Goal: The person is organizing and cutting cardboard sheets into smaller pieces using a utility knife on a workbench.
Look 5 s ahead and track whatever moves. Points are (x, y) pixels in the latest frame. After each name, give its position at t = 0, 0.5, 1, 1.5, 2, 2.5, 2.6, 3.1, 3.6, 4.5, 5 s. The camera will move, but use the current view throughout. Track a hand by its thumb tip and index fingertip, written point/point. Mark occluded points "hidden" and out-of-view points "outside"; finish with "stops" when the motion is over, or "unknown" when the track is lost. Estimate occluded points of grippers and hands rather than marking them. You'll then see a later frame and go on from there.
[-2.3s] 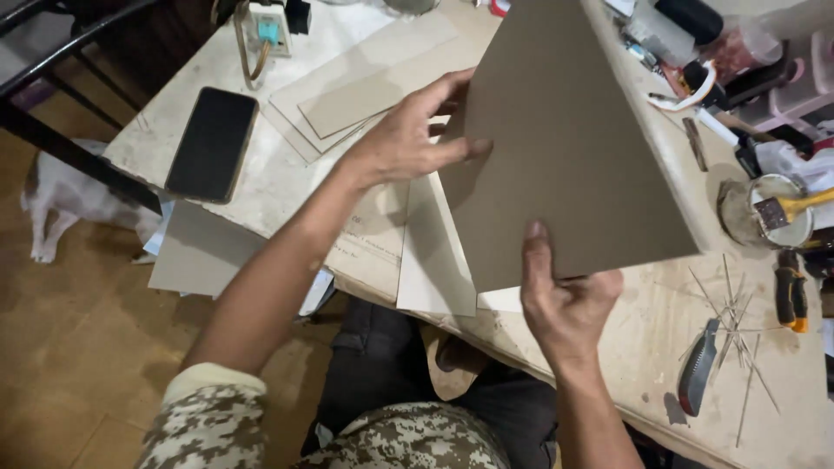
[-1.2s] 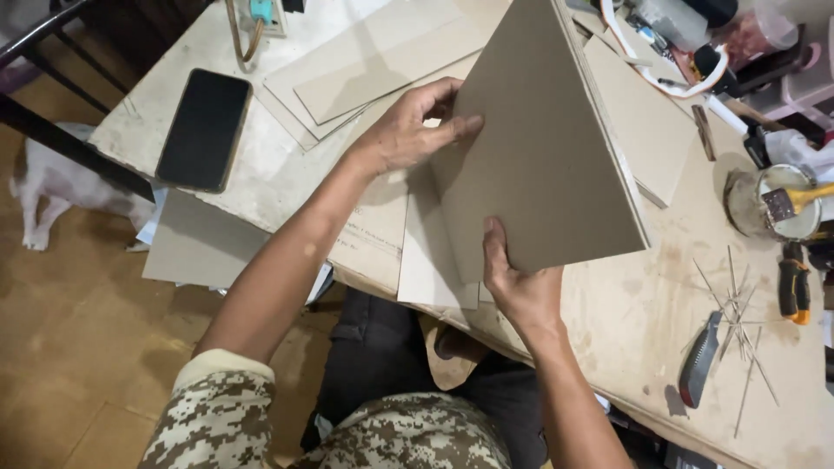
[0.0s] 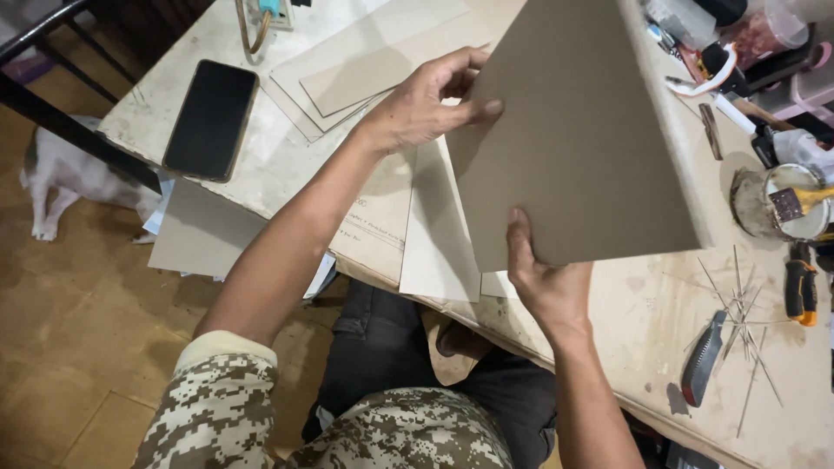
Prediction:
stack of grey cardboard sheets: (573, 137) (546, 145) (501, 214) (439, 210) (456, 206) (446, 206) (448, 204) (447, 205) (452, 204) (438, 204) (430, 195)
left hand: (499, 108)/(499, 86) (482, 124)/(482, 104) (469, 159)/(452, 139) (437, 166)/(428, 131) (459, 163)/(447, 129) (459, 165)/(444, 132) (460, 163)/(442, 132) (451, 159)/(440, 135) (465, 162)/(446, 134) (394, 166)/(360, 136) (354, 252)/(346, 235)
right hand: (512, 217)/(525, 203) (501, 222)/(516, 202) (451, 271)/(464, 255) (390, 301)/(384, 285) (440, 296)/(412, 267) (431, 335)/(418, 300) (449, 316)/(444, 287) (459, 217)/(473, 182) (453, 219)/(471, 178) (445, 224)/(466, 180) (452, 221)/(470, 176)

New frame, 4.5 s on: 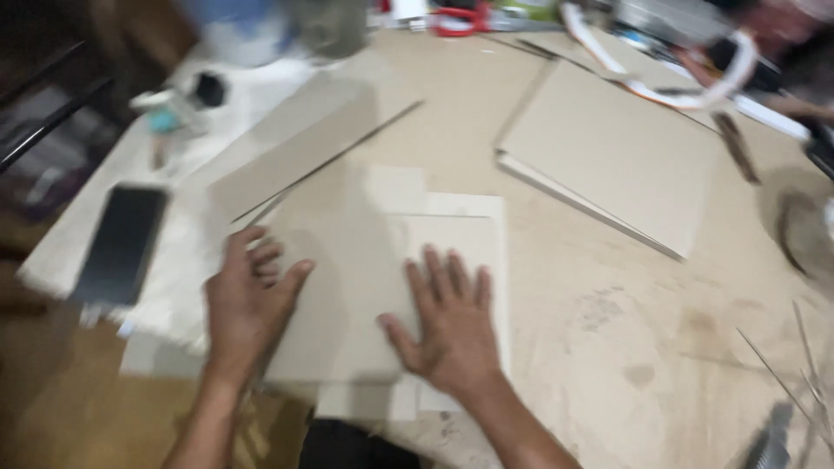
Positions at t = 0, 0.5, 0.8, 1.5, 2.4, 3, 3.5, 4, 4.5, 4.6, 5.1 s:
stack of grey cardboard sheets: (371, 297) (352, 293) (371, 291) (354, 298) (380, 291) (381, 290) (388, 289) (390, 287) (395, 293) (404, 297) (405, 294)
left hand: (308, 265)/(271, 236) (262, 375)/(264, 349) (264, 423)/(263, 383) (269, 327)/(262, 280) (293, 329)/(283, 306) (296, 324)/(293, 303) (303, 325)/(297, 301) (307, 327)/(295, 295) (299, 328)/(292, 295) (299, 329)/(292, 295) (296, 354)/(278, 292)
right hand: (383, 319)/(409, 261) (384, 319)/(410, 258) (392, 319)/(401, 264) (390, 318)/(416, 263) (499, 313)/(522, 298) (492, 315)/(506, 303) (497, 313)/(513, 303) (502, 310)/(514, 300) (512, 296)/(523, 281) (520, 294)/(513, 286) (448, 363)/(457, 368)

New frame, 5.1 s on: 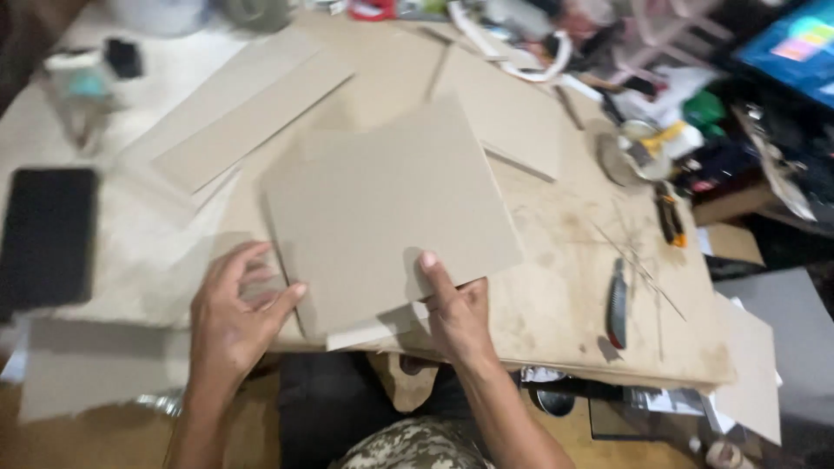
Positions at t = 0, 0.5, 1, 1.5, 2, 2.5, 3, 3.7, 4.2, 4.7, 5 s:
stack of grey cardboard sheets: (388, 219) (653, 239) (635, 241) (628, 250) (620, 242) (599, 249) (559, 314) (557, 330) (566, 333) (677, 298) (681, 251)
left hand: (307, 286)/(269, 241) (589, 231)/(590, 203) (566, 251)/(565, 229) (563, 258)/(565, 245) (575, 237)/(568, 218) (568, 238)/(553, 217) (552, 276)/(557, 264) (553, 291)/(556, 275) (571, 256)/(565, 267) (614, 247)/(623, 227) (622, 216)/(613, 196)
right hand: (432, 265)/(433, 275) (690, 275)/(716, 280) (621, 290)/(627, 278) (603, 307)/(607, 294) (628, 278)/(631, 277) (620, 279)/(620, 270) (562, 356)/(551, 352) (558, 373)/(544, 368) (572, 378)/(551, 368) (635, 341)/(624, 372) (621, 309)/(614, 343)

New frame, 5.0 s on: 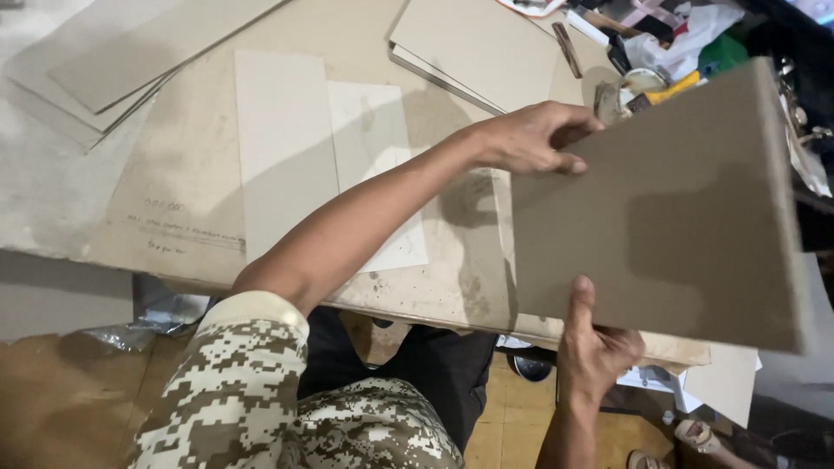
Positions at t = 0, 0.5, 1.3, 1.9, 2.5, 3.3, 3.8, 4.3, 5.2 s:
stack of grey cardboard sheets: (652, 221) (633, 220) (634, 216) (623, 217) (622, 215) (622, 207) (640, 202) (625, 206) (625, 209)
left hand: (590, 176)/(586, 153) (561, 177)/(569, 161) (559, 172)/(569, 155) (547, 177)/(564, 144) (544, 179)/(558, 145) (537, 171)/(546, 143) stops
right hand: (579, 282)/(567, 318) (557, 280)/(557, 334) (557, 291)/(548, 303) (546, 324)/(548, 342) (558, 326)/(552, 331) (554, 289)/(553, 333) (564, 286)/(564, 338) (556, 285)/(570, 338) (583, 288)/(579, 336)

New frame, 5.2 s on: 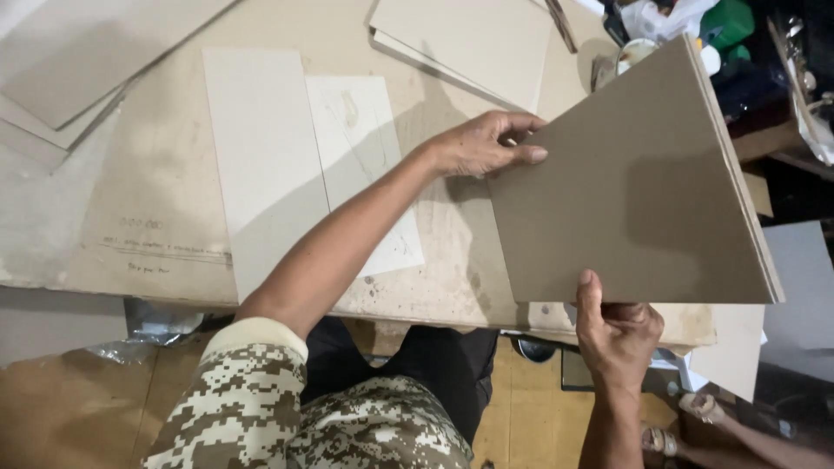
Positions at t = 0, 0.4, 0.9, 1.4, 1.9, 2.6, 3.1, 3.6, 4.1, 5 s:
stack of grey cardboard sheets: (632, 193) (622, 230) (577, 267) (568, 275) (568, 274) (481, 259) (285, 242) (287, 200) stops
left hand: (544, 156)/(548, 125) (564, 170)/(562, 171) (550, 208)/(561, 200) (532, 208)/(556, 202) (529, 209)/(552, 211) (433, 184)/(454, 182) (222, 174)/(247, 162) (239, 136)/(259, 123) stops
right hand: (589, 277)/(587, 327) (612, 297)/(596, 332) (579, 329)/(567, 338) (575, 335)/(564, 333) (574, 337)/(558, 346) (493, 320)/(495, 330) (314, 343)/(310, 309) (331, 299)/(310, 273) (346, 297)/(317, 280) (320, 233)/(325, 183)

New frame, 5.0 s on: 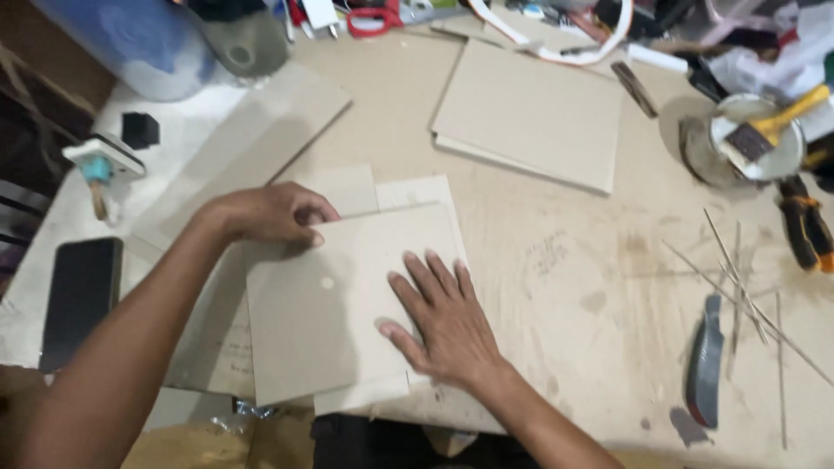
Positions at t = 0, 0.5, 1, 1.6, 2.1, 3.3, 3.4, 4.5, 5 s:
stack of grey cardboard sheets: (354, 300) (354, 301) (357, 299) (333, 302) (330, 307) (359, 297) (356, 297) (344, 298) (333, 294)
left hand: (319, 244)/(334, 228) (317, 241)/(327, 232) (281, 262)/(251, 216) (263, 408)/(252, 373) (273, 431)/(267, 389) (286, 311)/(274, 265) (286, 309)/(269, 267) (279, 332)/(276, 249) (261, 379)/(253, 257)

